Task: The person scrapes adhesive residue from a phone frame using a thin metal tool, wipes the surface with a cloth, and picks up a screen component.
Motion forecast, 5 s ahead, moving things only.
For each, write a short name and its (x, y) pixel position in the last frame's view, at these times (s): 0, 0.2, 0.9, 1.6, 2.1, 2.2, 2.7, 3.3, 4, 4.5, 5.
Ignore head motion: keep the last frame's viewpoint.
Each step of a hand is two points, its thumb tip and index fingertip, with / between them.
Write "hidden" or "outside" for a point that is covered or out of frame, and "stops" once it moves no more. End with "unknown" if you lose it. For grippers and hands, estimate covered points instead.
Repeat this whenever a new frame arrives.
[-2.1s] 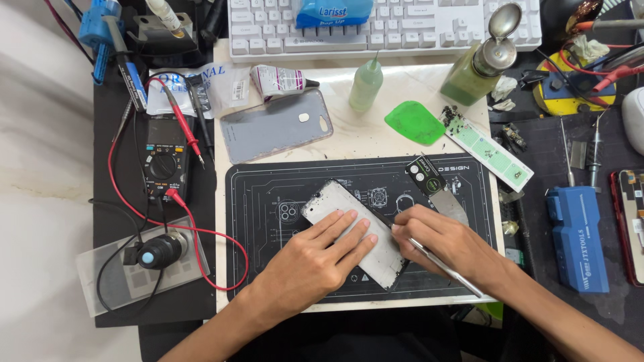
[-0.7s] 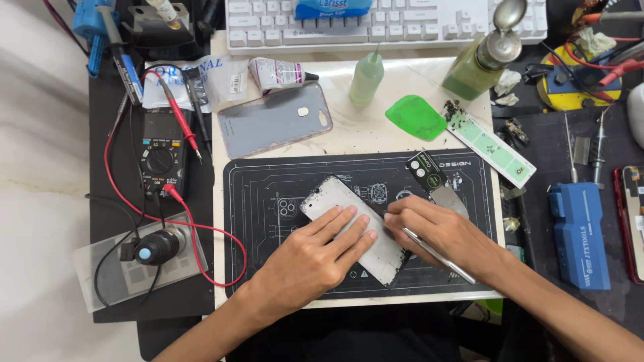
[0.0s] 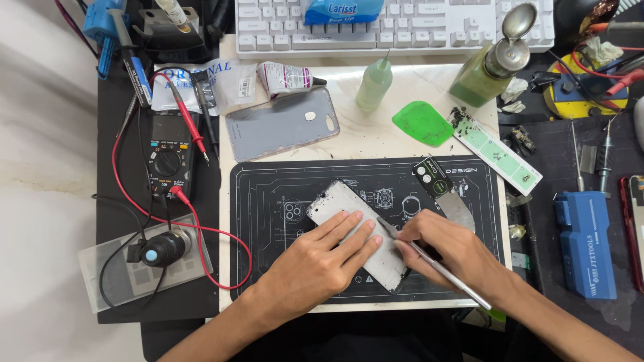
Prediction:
silver precision craft knife: (439, 267) (437, 271) (436, 274) (442, 271) (440, 271) (434, 267) (430, 263) (422, 258) (427, 260) (436, 264) (422, 260)

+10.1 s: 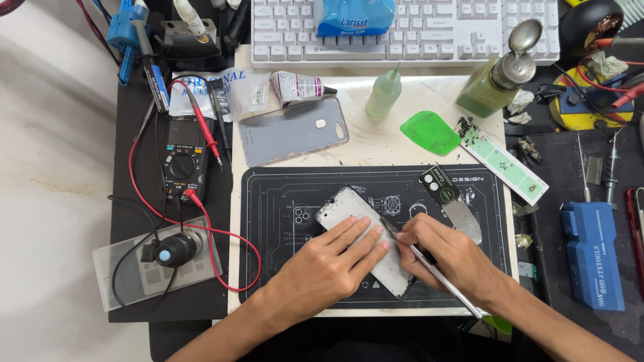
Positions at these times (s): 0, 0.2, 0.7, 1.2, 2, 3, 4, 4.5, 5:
silver precision craft knife: (434, 269) (432, 267) (427, 263) (422, 260) (437, 259) (440, 264) (433, 267) (434, 265) (428, 261)
right hand: (401, 256)/(405, 240) (401, 254)/(403, 238) (395, 245)/(409, 240) (393, 247)/(403, 238) (404, 243)/(408, 229) (398, 244)/(407, 233) stops

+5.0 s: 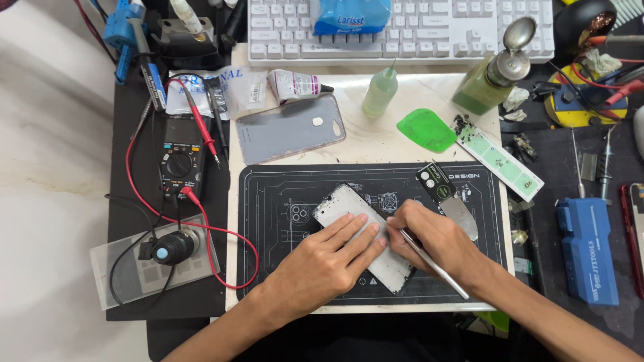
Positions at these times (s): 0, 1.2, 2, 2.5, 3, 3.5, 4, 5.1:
silver precision craft knife: (424, 255) (422, 252) (428, 252) (425, 253) (417, 243) (428, 240) (444, 254) (447, 273)
right hand: (390, 238)/(400, 225) (390, 238)/(396, 224) (388, 234)/(396, 223) (383, 234)/(396, 224) (382, 228)/(388, 218) (395, 218)/(408, 212) (418, 239)/(428, 232) (404, 259)/(415, 244)

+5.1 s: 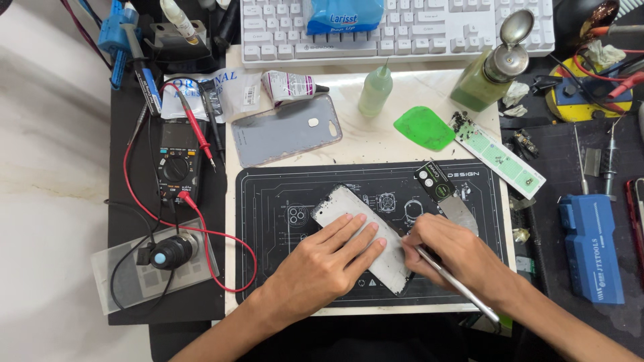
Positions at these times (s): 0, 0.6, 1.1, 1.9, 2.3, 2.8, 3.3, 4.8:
phone frame with silver plate: (362, 239) (362, 240) (367, 240) (356, 172) (384, 212) (403, 221) (411, 252) (424, 256)
silver precision craft knife: (446, 274) (439, 267) (441, 252) (501, 217) (491, 224) (496, 229) (479, 225) (488, 230)
left hand: (356, 263)/(378, 239) (356, 261)/(378, 239) (356, 262)/(380, 240) (343, 219)/(367, 186) (392, 238)/(412, 218) (377, 232)/(359, 116) (398, 289)/(397, 178) (412, 260)/(426, 165)
right hand: (402, 260)/(413, 244) (398, 252)/(406, 240) (396, 233)/(399, 218) (460, 189)/(452, 183) (448, 199)/(429, 195) (437, 231)/(416, 234) (417, 224)/(415, 222) (436, 217)/(442, 228)

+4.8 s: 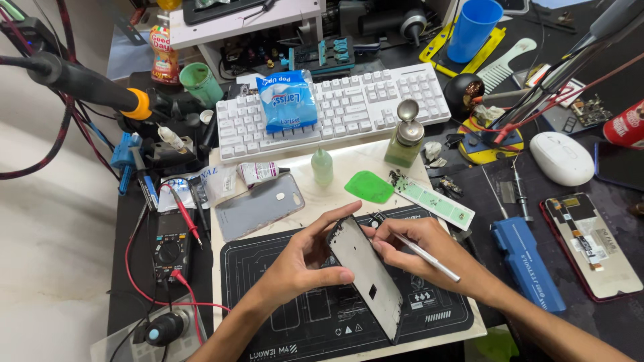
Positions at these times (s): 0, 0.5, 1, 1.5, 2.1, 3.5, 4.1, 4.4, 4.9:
phone frame with silver plate: (365, 278) (362, 277) (358, 278) (360, 277) (359, 276) (276, 285) (264, 280) (264, 283) (263, 290)
silver precision craft knife: (421, 252) (410, 254) (409, 258) (410, 259) (411, 258) (387, 313) (373, 297) (380, 305) (396, 287)
left hand: (352, 280)/(359, 206) (351, 283)/(356, 210) (349, 285)/(355, 212) (349, 286)/(356, 213) (346, 282)/(354, 214) (241, 275)/(273, 260) (224, 276)/(262, 259) (226, 279)/(262, 261) (231, 281)/(259, 265)
right hand: (378, 248)/(387, 257) (373, 252)/(379, 252) (373, 259)/(378, 254) (375, 264)/(377, 254) (374, 260)/(376, 252) (359, 327)/(367, 292) (347, 303)/(361, 275) (352, 295)/(370, 269) (370, 278)/(391, 257)

